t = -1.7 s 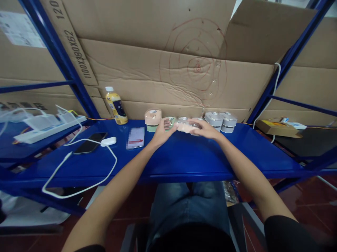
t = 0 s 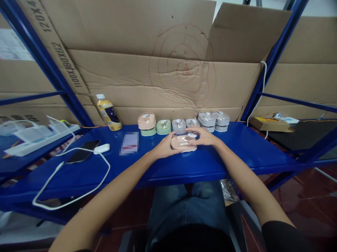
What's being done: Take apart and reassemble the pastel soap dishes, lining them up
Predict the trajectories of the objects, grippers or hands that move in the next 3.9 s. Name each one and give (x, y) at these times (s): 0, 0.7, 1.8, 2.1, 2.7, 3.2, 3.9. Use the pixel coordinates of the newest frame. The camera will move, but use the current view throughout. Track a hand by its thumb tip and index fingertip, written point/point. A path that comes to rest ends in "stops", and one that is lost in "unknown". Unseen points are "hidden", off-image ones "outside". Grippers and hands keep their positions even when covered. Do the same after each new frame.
pink soap dish: (184, 143) (181, 142) (190, 119) stops
pink soap dish: (147, 120) (147, 120) (159, 115) (183, 142) (184, 144) (182, 140) (183, 142)
clear soap dish lid: (187, 137) (181, 140) (190, 116) hidden hidden hidden hidden
clear soap dish lid: hidden hidden (160, 113) (183, 140) (202, 123) (201, 123) (184, 140)
left hand: (183, 151)/(178, 133) (179, 150)/(177, 132) (161, 122)/(150, 111) (183, 150)/(184, 131) (180, 149)/(184, 146) (177, 144)/(179, 141) (185, 154)/(180, 130)
right hand: (188, 145)/(183, 131) (187, 152)/(180, 134) (184, 120)/(188, 113) (184, 153)/(178, 130) (196, 128)/(198, 121) (195, 129)/(196, 119) (185, 153)/(177, 135)

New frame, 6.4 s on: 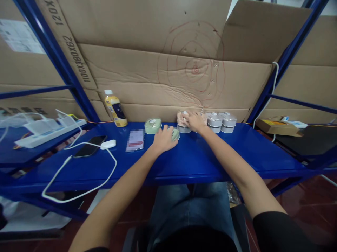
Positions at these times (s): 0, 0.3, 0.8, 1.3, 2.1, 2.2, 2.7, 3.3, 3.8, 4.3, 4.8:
green soap dish: (173, 134) (173, 134) (187, 143) (191, 143) (192, 145) (191, 144) (191, 144) (170, 132) (171, 125) stops
green soap dish: (153, 125) (153, 125) (153, 125) (153, 125) (153, 125) (153, 125) (153, 125) (153, 125) (152, 125) (173, 142) (190, 144)
clear soap dish lid: hidden hidden (186, 139) (211, 122) (201, 130) (193, 135) (190, 141) hidden hidden hidden hidden
clear soap dish lid: hidden hidden hidden hidden hidden hidden hidden hidden hidden (173, 140) (192, 135)
left hand: (177, 140)/(173, 130) (177, 140)/(173, 131) (188, 155)/(188, 132) (189, 149)/(190, 144) (190, 151)/(189, 141) (190, 154)/(188, 136) (189, 156)/(188, 133) (172, 139)/(165, 133) (169, 133)/(160, 124) (182, 159)/(180, 145) (188, 154)/(186, 129)
right hand: (183, 121)/(183, 117) (183, 121)/(183, 115) (185, 154)/(181, 129) (206, 121)/(205, 119) (196, 139)/(194, 126) (194, 145)/(190, 130) (187, 153)/(182, 135) (188, 137)/(188, 131) (188, 136)/(188, 133) (187, 149)/(184, 131) (192, 144)/(191, 133)

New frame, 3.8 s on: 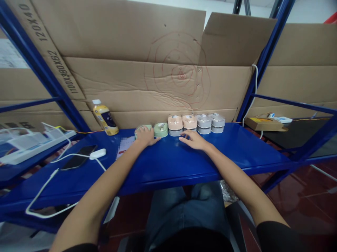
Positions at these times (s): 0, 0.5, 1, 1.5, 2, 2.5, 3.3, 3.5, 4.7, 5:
pink soap dish: (190, 121) (190, 121) (190, 121) (190, 121) (190, 121) (190, 121) (190, 121) (190, 121) (180, 121) (176, 121)
pink soap dish: (175, 121) (175, 121) (175, 121) (175, 121) (175, 121) (175, 121) (175, 121) (175, 121) (165, 122) (161, 123)
green soap dish: (161, 130) (161, 130) (161, 130) (161, 130) (161, 130) (161, 130) (161, 130) (161, 130) (152, 133) (149, 134)
green soap dish: (143, 131) (163, 146) (180, 147) (173, 130) (179, 145) (180, 145) (179, 145) (178, 143) (151, 123) (147, 123)
gray soap dish: (217, 119) (217, 119) (217, 119) (217, 119) (217, 119) (217, 119) (217, 119) (217, 119) (208, 119) (204, 119)
gray soap dish: (217, 129) (217, 129) (217, 129) (217, 129) (217, 129) (217, 129) (217, 129) (217, 129) (208, 130) (204, 130)
gray soap dish: (204, 120) (204, 120) (204, 120) (204, 120) (204, 120) (204, 120) (204, 120) (204, 120) (194, 121) (190, 121)
gray soap dish: (204, 130) (204, 130) (204, 130) (204, 130) (204, 130) (204, 130) (204, 130) (204, 130) (194, 131) (191, 132)
gray soap dish: (175, 132) (175, 132) (175, 132) (175, 132) (175, 132) (175, 132) (175, 132) (175, 132) (165, 133) (162, 134)
gray soap dish: (190, 130) (190, 130) (190, 130) (190, 130) (190, 130) (190, 130) (190, 130) (189, 130) (180, 132) (177, 132)
clear soap dish lid: hidden (163, 144) (182, 137) (199, 123) (189, 135) (180, 142) (179, 142) (178, 139) hidden hidden
left hand: (161, 138)/(151, 129) (173, 162)/(171, 148) (179, 156)/(176, 133) (170, 138)/(171, 134) (180, 152)/(176, 137) (183, 155)/(176, 132) (179, 156)/(179, 137) (176, 153)/(175, 135) (148, 123)/(144, 120) (145, 124)/(137, 120)
right hand: (179, 139)/(179, 136) (177, 152)/(175, 134) (183, 146)/(181, 136) (194, 124)/(193, 122) (186, 144)/(183, 130) (181, 152)/(176, 136) (182, 154)/(178, 134) (183, 141)/(182, 127) (208, 121)/(210, 117) (200, 126)/(212, 115)

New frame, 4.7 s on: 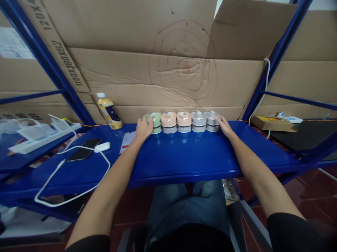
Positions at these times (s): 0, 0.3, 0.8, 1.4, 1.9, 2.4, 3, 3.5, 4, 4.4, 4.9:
green soap dish: (156, 129) (152, 129) (149, 130) stops
gray soap dish: (213, 117) (209, 116) (217, 106) (184, 143) (184, 142) (171, 126) (185, 141) (190, 143) (233, 129) (219, 123) (219, 123)
clear soap dish lid: hidden hidden hidden (185, 140) (201, 125) (205, 123) (186, 138) (191, 140) hidden hidden hidden
left hand: (152, 118)/(147, 115) (148, 119)/(141, 115) (177, 133)/(174, 137) (183, 154)/(182, 133) (184, 151)/(185, 139) (171, 132)/(170, 130) (187, 153)/(179, 128) (185, 152)/(179, 131) (184, 146)/(181, 139) stops
right hand: (213, 118)/(215, 114) (204, 123)/(217, 112) (215, 113)/(223, 105) (193, 153)/(184, 134) (194, 131)/(195, 123) (200, 125)/(201, 121) (186, 152)/(181, 132) (190, 152)/(189, 134) (233, 123)/(241, 124) (221, 118)/(229, 117) (209, 136)/(218, 128)

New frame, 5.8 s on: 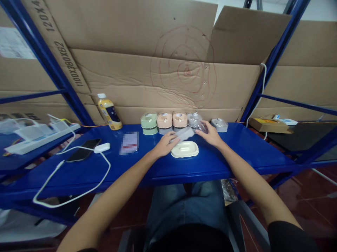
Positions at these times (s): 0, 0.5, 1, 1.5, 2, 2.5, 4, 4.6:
gray soap dish: (182, 134) (186, 144) (184, 145) (189, 148) (195, 149) (209, 128) (208, 125) (208, 125)
gray soap dish: (194, 118) (194, 118) (194, 118) (194, 118) (194, 118) (194, 118) (183, 145) (184, 134)
clear soap dish lid: (200, 126) (198, 131) (184, 143) (189, 146) (195, 146) hidden hidden hidden
clear soap dish lid: hidden hidden hidden hidden hidden hidden (183, 143) (207, 125)
white soap dish base: (185, 150) (185, 150) (190, 154) hidden hidden hidden hidden hidden
left hand: (179, 139)/(181, 140) (185, 151)/(185, 139) (186, 157)/(181, 130) (187, 161)/(185, 135) (186, 153)/(184, 138) (183, 149)/(182, 141) (184, 157)/(183, 135) (179, 139)/(181, 138)
right hand: (196, 132)/(199, 123) (194, 139)/(192, 126) (183, 158)/(175, 138) (191, 160)/(186, 141) (202, 162)/(197, 142) (209, 135)/(211, 125) (185, 157)/(179, 136) (201, 125)/(201, 120)

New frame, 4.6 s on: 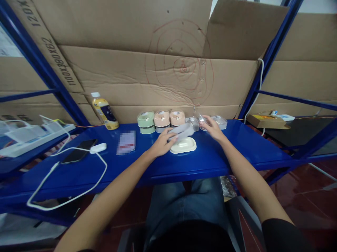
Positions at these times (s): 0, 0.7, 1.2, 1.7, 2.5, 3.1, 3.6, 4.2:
gray soap dish: (182, 132) (184, 142) (182, 141) (184, 142) (218, 115) stops
gray soap dish: (193, 123) (193, 123) (193, 123) (193, 123) (193, 123) (190, 131) (179, 144) (172, 123)
clear soap dish lid: (204, 122) (197, 128) (183, 139) (184, 140) hidden hidden hidden hidden
clear soap dish lid: hidden hidden hidden hidden hidden (193, 128) (196, 126) (205, 123)
left hand: (177, 137)/(179, 136) (183, 149)/(182, 143) (184, 151)/(177, 129) (183, 152)/(179, 132) (180, 143)/(177, 133) (180, 143)/(178, 135) (183, 153)/(183, 135) (168, 129)/(171, 130)
right hand: (199, 122)/(199, 117) (193, 137)/(190, 123) (185, 151)/(177, 133) (188, 154)/(180, 134) (215, 114)/(228, 109) (188, 136)/(196, 127) (190, 135)/(189, 121) (202, 121)/(202, 117)

